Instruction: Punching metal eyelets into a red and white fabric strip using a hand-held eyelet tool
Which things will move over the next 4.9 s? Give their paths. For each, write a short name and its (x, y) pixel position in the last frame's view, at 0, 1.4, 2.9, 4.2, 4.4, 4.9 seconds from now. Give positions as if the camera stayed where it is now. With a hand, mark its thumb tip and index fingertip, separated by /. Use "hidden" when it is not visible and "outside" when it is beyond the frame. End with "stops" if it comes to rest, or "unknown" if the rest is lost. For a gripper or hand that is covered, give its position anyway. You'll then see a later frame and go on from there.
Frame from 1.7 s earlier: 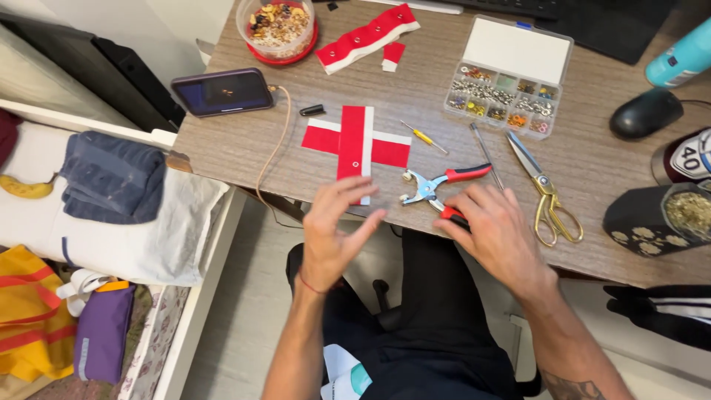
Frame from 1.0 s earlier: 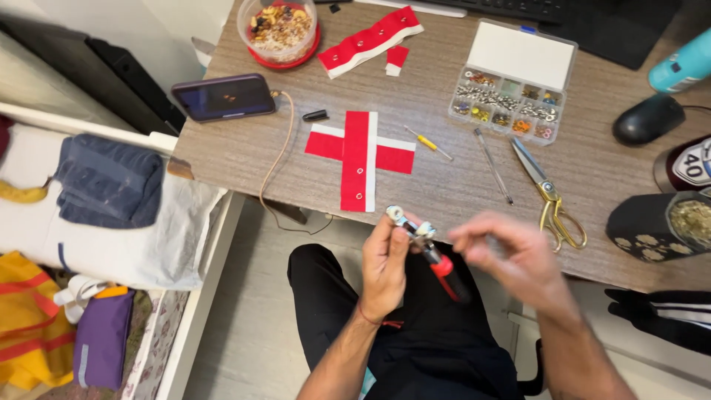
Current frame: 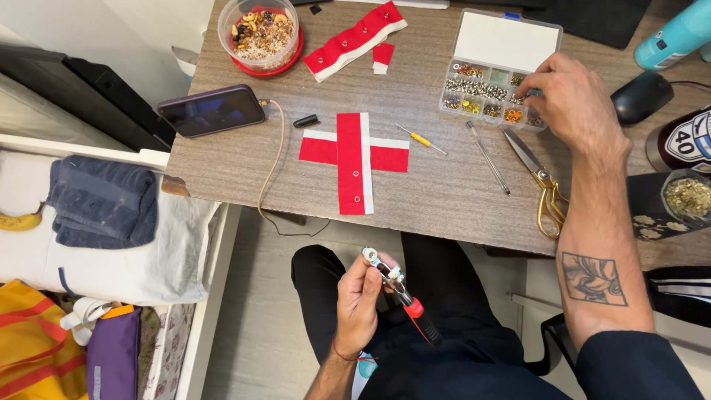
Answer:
red-handled eyelet pliers: (401, 291) (410, 292) (412, 323) (373, 273) (373, 276) (379, 279)
left hand: (374, 270)/(394, 268) (381, 275)/(401, 269) (380, 300)/(405, 290) (394, 296)/(400, 282) (393, 298)/(402, 286) (405, 299)/(409, 297)
right hand: (527, 100)/(521, 95) (541, 90)/(540, 90) (439, 253)/(444, 241) (420, 270)/(429, 261) (420, 273)/(431, 265) (424, 278)/(413, 262)

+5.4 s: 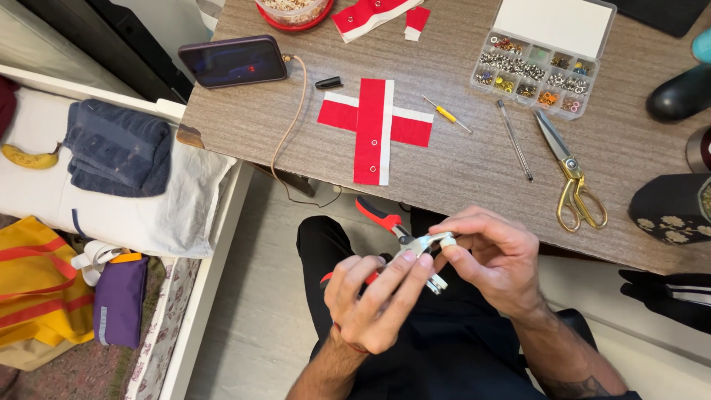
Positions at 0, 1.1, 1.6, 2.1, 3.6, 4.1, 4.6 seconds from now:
red-handled eyelet pliers: (403, 241) (416, 282) (422, 279) (422, 293) (435, 276) (427, 264) (409, 252)
left hand: (422, 264)/(426, 258) (408, 286)/(398, 259) (411, 279)/(405, 253) (399, 274)/(401, 247) (429, 285)/(420, 272) (422, 281)/(420, 269) (417, 283)/(426, 282)
right hand: (444, 247)/(436, 230) (534, 62)/(517, 59) (568, 86)/(566, 80) (572, 86)/(575, 79) (566, 87)/(571, 83) (579, 77)/(582, 73) (461, 299)/(436, 230)

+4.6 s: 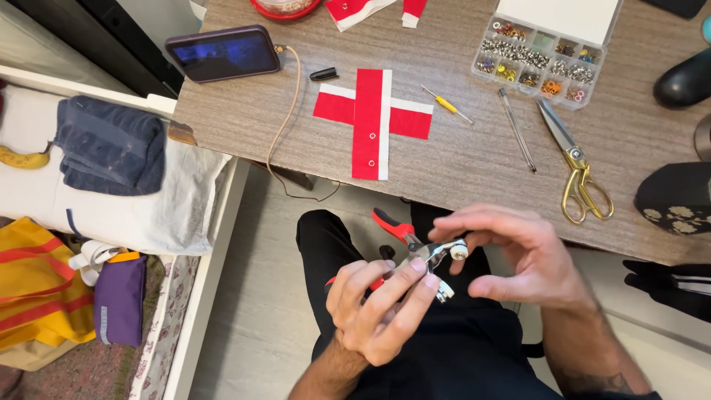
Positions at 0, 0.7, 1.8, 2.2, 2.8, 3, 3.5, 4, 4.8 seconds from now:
red-handled eyelet pliers: (412, 248) (414, 259) (408, 273) (407, 267) (408, 263) (408, 263) (410, 262) (425, 284) (435, 307)
left hand: (421, 279)/(431, 278) (444, 286)/(438, 301) (403, 280)/(386, 268) (401, 274)/(388, 262) (401, 270)/(386, 260) (400, 271)/(385, 261) (403, 269)/(388, 257) (396, 263)/(392, 239) (411, 269)/(417, 256)
right hand: (467, 294)/(440, 223) (459, 276)/(445, 249) (591, 65)/(572, 64) (583, 63)/(571, 65) (573, 77)/(563, 63) (578, 75)/(565, 65) (578, 73)/(576, 68) (596, 48)/(601, 51) (435, 269)/(424, 266)

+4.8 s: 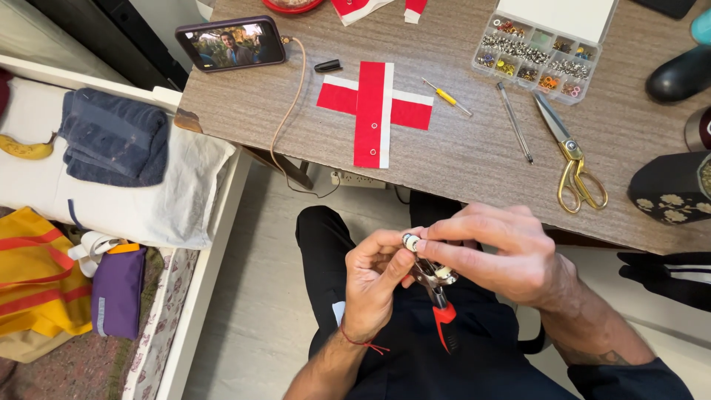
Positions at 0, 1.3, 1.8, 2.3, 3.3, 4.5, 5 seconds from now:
red-handled eyelet pliers: (433, 290) (447, 298) (443, 311) (452, 271) (442, 225) (441, 210) (434, 211)
left hand: (410, 253)/(415, 241) (436, 268)/(432, 258) (431, 267)/(442, 260) (417, 251)/(419, 235) (459, 250)/(440, 238) (356, 156)/(342, 137) (356, 134)/(368, 122)
right hand: (433, 245)/(423, 243) (445, 266)/(434, 246) (450, 286)/(437, 252) (482, 242)/(443, 217) (408, 271)/(447, 188) (421, 251)/(406, 192) (419, 249)/(405, 198)

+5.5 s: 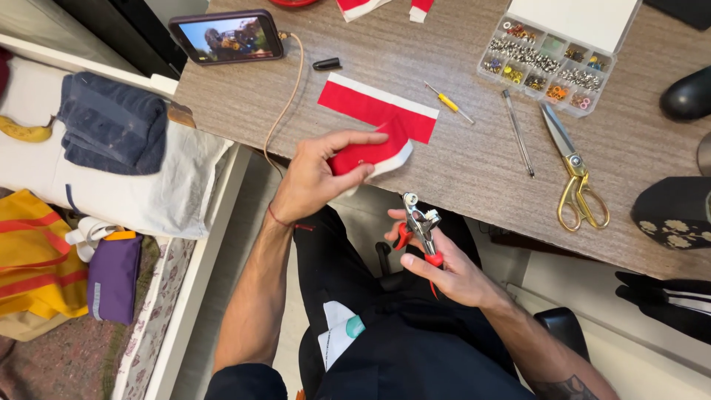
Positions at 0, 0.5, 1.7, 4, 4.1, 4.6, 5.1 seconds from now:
red-handled eyelet pliers: (421, 233) (428, 244) (433, 252) hidden hidden (467, 240) (462, 228)
red and white fabric strip with eyelets: (374, 154) (403, 202) (414, 219) (485, 275) (473, 254) (457, 195) (468, 180)
left hand: (374, 170)/(385, 138) (393, 223)/(415, 180) (396, 244)/(425, 203) (427, 306)/(473, 291) (436, 314)/(458, 268) (428, 306)/(402, 273) (445, 280)/(419, 260)
right hand: (405, 262)/(393, 218) (413, 265)/(403, 242) (406, 272)/(410, 259) (480, 258)/(477, 264) (460, 268)/(469, 270) (436, 248)/(432, 257) (433, 224)/(427, 239)

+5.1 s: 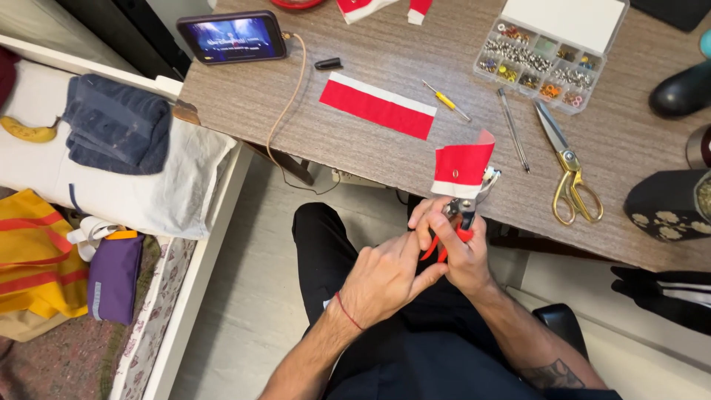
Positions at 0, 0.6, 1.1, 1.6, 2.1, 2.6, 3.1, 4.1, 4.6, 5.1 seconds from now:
red-handled eyelet pliers: (461, 216) (447, 209) (453, 209) (436, 228) (440, 224) (436, 216) (443, 204) (428, 221) (420, 233) (407, 338)
red and white fabric strip with eyelets: (467, 168) (454, 166) (475, 172) (432, 202) (424, 221) (415, 217) (424, 205) (395, 193) (376, 189) (379, 200)
left hand: (445, 267)/(419, 249) (444, 260)/(415, 237) (438, 247)/(411, 230) (442, 278)/(438, 205) (437, 267)/(460, 208) (447, 246)/(440, 221) (417, 265)/(378, 131) (386, 193)/(393, 191) (363, 187)/(349, 161) (366, 199)/(371, 182)
right hand: (433, 211)/(428, 228) (421, 205)/(417, 219) (422, 195)/(420, 205) (399, 220)/(400, 227) (391, 231)/(402, 226) (398, 218)/(409, 220) (398, 211)/(418, 215) (408, 228)/(416, 204) (421, 247)/(417, 235) (404, 313)/(398, 297)

